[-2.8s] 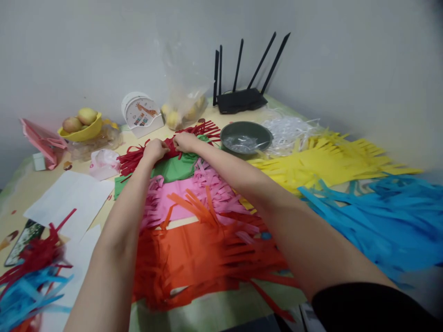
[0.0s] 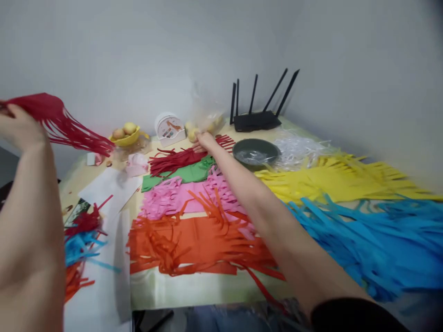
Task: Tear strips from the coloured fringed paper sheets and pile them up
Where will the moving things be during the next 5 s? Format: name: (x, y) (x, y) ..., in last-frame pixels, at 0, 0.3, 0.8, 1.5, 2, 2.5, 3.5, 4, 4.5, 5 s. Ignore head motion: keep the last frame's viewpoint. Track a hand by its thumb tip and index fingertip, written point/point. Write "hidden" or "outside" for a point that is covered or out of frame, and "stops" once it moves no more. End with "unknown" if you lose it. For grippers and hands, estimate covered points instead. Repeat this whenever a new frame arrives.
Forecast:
red fringed paper sheet: (40, 109) (108, 188) (166, 289) outside outside outside outside outside outside outside
left hand: (14, 112)/(20, 100) (107, 189)/(114, 183) (137, 292)/(146, 278) outside/(156, 303) outside outside/(153, 329) outside outside outside outside
right hand: (194, 130)/(189, 143) (137, 201)/(136, 171) (188, 282)/(174, 252) outside outside outside/(231, 328) outside outside/(229, 327) outside outside/(215, 317)

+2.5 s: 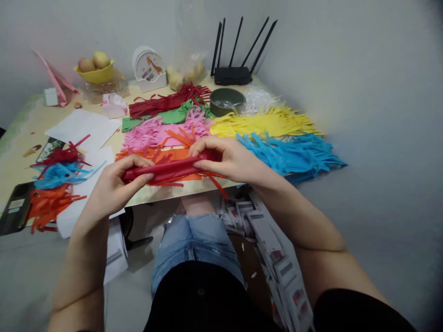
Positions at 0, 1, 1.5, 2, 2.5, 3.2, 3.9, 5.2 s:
red fringed paper sheet: (172, 169) (172, 173) (174, 171) (172, 169) (173, 170) (173, 173) (180, 178) (167, 145)
left hand: (153, 174)/(146, 175) (141, 183)/(148, 189) (154, 177)/(150, 177) (146, 177)/(150, 175) (156, 179)/(150, 174) (154, 180)/(155, 178) (176, 185)/(172, 189) (153, 143)/(157, 140)
right hand: (196, 164)/(195, 162) (204, 164)/(204, 176) (195, 167)/(193, 162) (196, 165)/(190, 165) (193, 166)/(186, 159) (195, 172)/(189, 173) (197, 183)/(186, 190) (168, 150)/(166, 156)

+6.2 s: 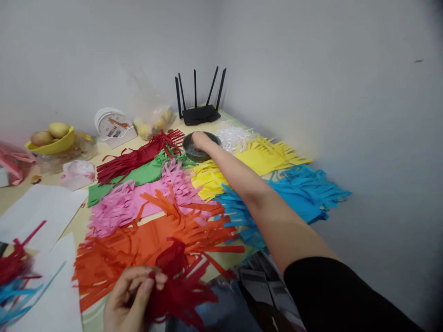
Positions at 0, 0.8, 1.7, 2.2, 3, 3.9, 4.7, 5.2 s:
red fringed paper sheet: (176, 286) outside outside outside outside outside stops
left hand: (152, 278)/(149, 277) outside outside outside outside unknown
right hand: (188, 145)/(191, 143) outside/(128, 330) outside outside (125, 317)/(123, 302) (131, 316)/(130, 307) (134, 313)/(130, 310) outside

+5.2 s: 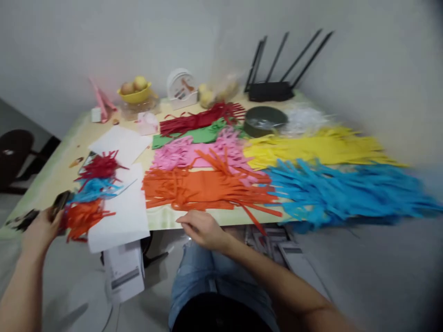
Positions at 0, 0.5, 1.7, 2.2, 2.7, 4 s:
pink fringed paper sheet: (201, 154) (201, 154) (204, 152) (192, 149) (113, 134) (231, 237)
right hand: (183, 223)/(178, 223) (211, 160)/(206, 157) (217, 155)/(214, 157) (193, 156)/(193, 154) (200, 139)/(202, 136) (246, 208)/(252, 209)

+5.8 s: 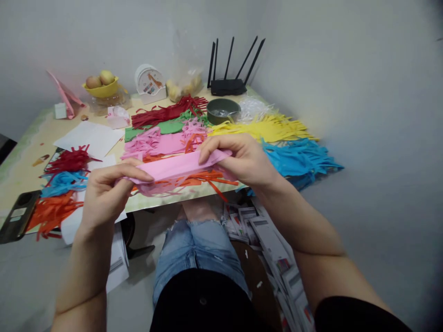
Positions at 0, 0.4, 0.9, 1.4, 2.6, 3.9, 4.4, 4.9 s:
pink fringed paper sheet: (174, 168) (174, 163) (174, 167) (172, 167) (172, 170) (183, 160) (180, 136) (175, 138)
left hand: (138, 175)/(147, 179) (156, 174)/(144, 162) (148, 172)/(143, 166) (147, 178)/(150, 182) (154, 181)/(157, 183) (170, 159)/(174, 154) (174, 138)/(173, 136) (164, 123)/(159, 126)
right hand: (207, 157)/(200, 166) (195, 161)/(190, 151) (196, 164)/(192, 161) (199, 163)/(192, 169) (197, 166)/(187, 169) (179, 156)/(172, 159) (179, 138)/(174, 137) (211, 106)/(214, 104)

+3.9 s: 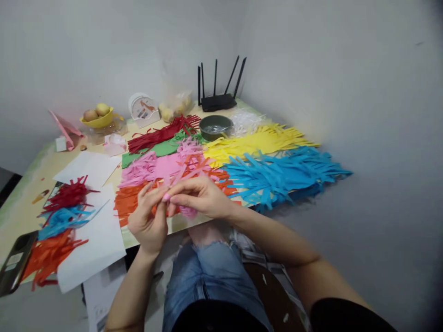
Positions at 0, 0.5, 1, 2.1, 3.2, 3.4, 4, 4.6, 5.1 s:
pink fringed paper sheet: (176, 200) (173, 168) (169, 167) (172, 170) (172, 170) (172, 171) (170, 170) (165, 197) (168, 223)
small clear tie: hidden hidden hidden hidden hidden hidden (176, 138) (157, 183) (158, 201)
left hand: (164, 197)/(167, 192) (167, 170)/(166, 167) (156, 154)/(153, 157) (163, 155)/(160, 157) (162, 155)/(159, 158) (162, 156)/(160, 158) (165, 157)/(163, 158) (159, 185)/(159, 184) (161, 203)/(159, 202)
right hand: (169, 202)/(164, 202) (171, 173)/(167, 171) (204, 125)/(207, 123) (213, 123)/(210, 124) (211, 126)/(214, 125) (209, 127)/(213, 125) (179, 136)/(179, 136) (156, 186)/(160, 182) (158, 205)/(160, 199)

